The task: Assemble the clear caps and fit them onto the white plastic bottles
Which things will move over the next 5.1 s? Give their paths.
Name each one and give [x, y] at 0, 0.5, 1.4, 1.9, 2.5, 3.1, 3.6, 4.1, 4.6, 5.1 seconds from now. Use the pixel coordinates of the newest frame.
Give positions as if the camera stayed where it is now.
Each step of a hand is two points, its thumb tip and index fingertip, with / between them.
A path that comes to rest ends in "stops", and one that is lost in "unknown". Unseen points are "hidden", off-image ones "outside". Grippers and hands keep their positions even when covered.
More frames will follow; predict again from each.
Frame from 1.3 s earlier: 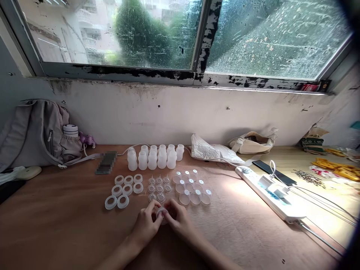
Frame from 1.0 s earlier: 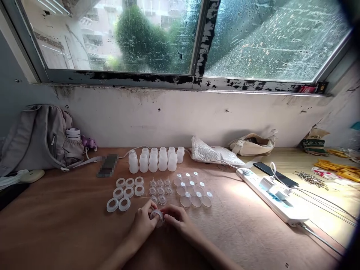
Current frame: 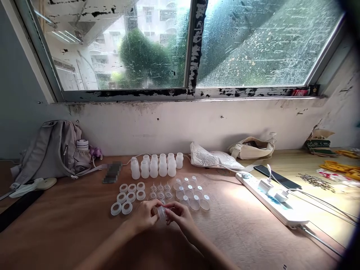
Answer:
white collar ring with clear teat: [161, 212] [164, 209] [163, 207] [164, 205] [160, 212] [160, 216] [160, 216] [161, 219] [162, 223] [162, 220]
white plastic bottle: [145, 170] [145, 171] [143, 209] [152, 214] [148, 217] [148, 220] [148, 219] [149, 223] [150, 226] [152, 225]
left hand: [158, 215]/[164, 209] [145, 167]/[144, 163] [146, 212]/[145, 196] [153, 224]/[152, 203] [148, 226]/[151, 208] [149, 228]/[152, 210] [149, 229]/[153, 209] [150, 231]/[154, 212] [151, 235]/[156, 215] [151, 234]/[156, 213]
right hand: [166, 210]/[164, 208] [168, 208]/[168, 205] [168, 208]/[167, 205] [169, 208]/[168, 201] [165, 215]/[163, 209] [164, 213]/[163, 213] [164, 215]/[164, 211] [166, 211]/[171, 227] [165, 215]/[172, 232] [164, 214]/[171, 227]

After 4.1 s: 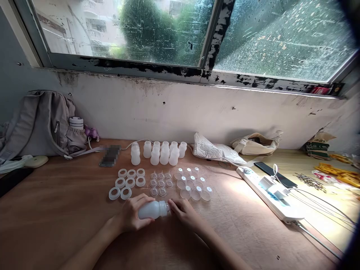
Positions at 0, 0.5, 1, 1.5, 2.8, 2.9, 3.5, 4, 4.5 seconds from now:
white collar ring with clear teat: [164, 208] [165, 212] [165, 210] [172, 200] [165, 185] [164, 184] [160, 190] [162, 194] [161, 198]
white plastic bottle: [151, 211] [152, 214] [153, 213] [158, 220] [155, 193] [154, 191] [148, 195] [149, 198] [149, 201]
clear dome cap: [186, 194] [186, 194] [186, 194] [186, 194] [186, 194] [186, 194] [180, 182] [170, 192] [168, 197]
left hand: [151, 219]/[157, 201] [153, 224]/[158, 204] [153, 222]/[159, 203] [158, 207]/[169, 217] unknown
right hand: [169, 201]/[173, 216] [169, 204]/[174, 221] [168, 205]/[174, 217] [172, 207]/[160, 189] [178, 183]/[176, 175] [186, 185]/[182, 180] [181, 181]/[179, 174] [175, 191]/[172, 186] [171, 197]/[169, 193]

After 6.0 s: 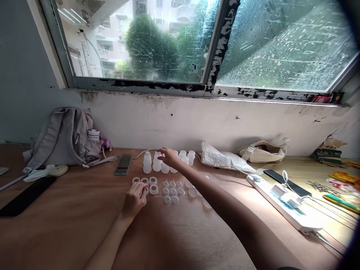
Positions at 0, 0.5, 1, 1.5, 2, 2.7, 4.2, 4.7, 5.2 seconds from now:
white collar ring: [142, 200] [142, 200] [141, 199] [143, 200] [169, 209] [171, 211] [175, 214] stops
clear silicone teat: [175, 200] [175, 200] [175, 200] [175, 200] [182, 201] [176, 210] [176, 213] stops
left hand: [145, 188]/[149, 187] [143, 191]/[147, 191] [145, 200]/[146, 194] [147, 204]/[150, 197] [173, 214]/[174, 202] [176, 216]/[174, 205] [177, 222]/[173, 211] [174, 210]/[175, 210] [173, 211]/[173, 212]
right hand: [159, 158]/[156, 152] [158, 157]/[156, 152] [166, 164]/[164, 160] [180, 202]/[177, 197] [182, 203]/[181, 198] [177, 212]/[175, 204] [179, 210]/[177, 206] [177, 209]/[174, 205] [175, 210]/[173, 211]

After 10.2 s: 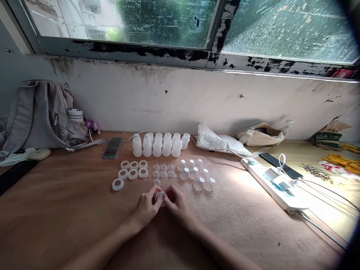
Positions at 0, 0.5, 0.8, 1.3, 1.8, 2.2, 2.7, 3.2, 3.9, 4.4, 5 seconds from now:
white collar ring: [160, 199] [159, 199] [160, 200] [158, 201] [161, 193] [161, 193] [171, 184] [173, 183] [172, 183] [167, 186] [165, 191]
clear silicone teat: [161, 197] [159, 198] [162, 196] [163, 198] [166, 193] [166, 193] [176, 184] [178, 183] [176, 183] [172, 185] [171, 189]
white plastic bottle: [157, 149] [157, 149] [157, 149] [157, 149] [157, 149] [157, 149] [158, 149] [160, 151] [148, 191] [154, 190] [153, 196]
left hand: [160, 198]/[163, 195] [161, 195]/[161, 195] [162, 196]/[159, 194] [162, 197]/[156, 195] [162, 196]/[162, 185] [164, 199]/[162, 188] [158, 147]/[158, 142] [158, 150]/[159, 150] [152, 197]/[148, 179] [155, 197]/[158, 181] [153, 203]/[160, 184]
right hand: [163, 195]/[165, 198] [166, 190]/[165, 197] [166, 190]/[165, 188] [166, 195]/[166, 195] [170, 189]/[171, 191] [170, 189]/[170, 192] [180, 181]/[179, 184] [183, 181]/[182, 184] [182, 182]/[180, 183] [177, 185]/[176, 184] [174, 186]/[175, 191]

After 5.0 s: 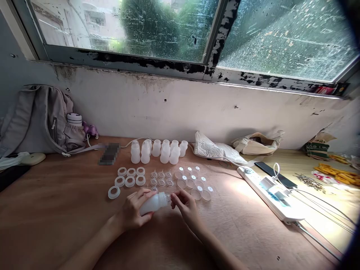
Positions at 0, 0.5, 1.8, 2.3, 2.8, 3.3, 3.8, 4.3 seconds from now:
white collar ring: [163, 200] [164, 200] [171, 204] [168, 186] [152, 178] [163, 191] [167, 198] [169, 210]
clear silicone teat: [169, 198] [170, 197] [175, 199] [171, 182] [155, 173] [169, 189] [174, 197] [175, 210]
white plastic bottle: [150, 205] [150, 205] [158, 235] [161, 199] [146, 189] [153, 195] [155, 201] [154, 211]
clear dome cap: [182, 183] [182, 183] [182, 183] [182, 183] [182, 183] [180, 184] [176, 197] [175, 210]
left hand: [150, 212]/[158, 192] [154, 214]/[159, 194] [168, 232]/[174, 225] [168, 208]/[166, 196] [151, 193]/[149, 183] [154, 201]/[154, 187] [155, 207]/[159, 191] [156, 221]/[162, 199]
right hand: [172, 195]/[173, 200] [173, 196]/[170, 195] [163, 201]/[159, 196] [163, 186]/[163, 182] [184, 184]/[181, 178] [187, 180]/[185, 182] [177, 187]/[181, 198] [177, 195]/[173, 206]

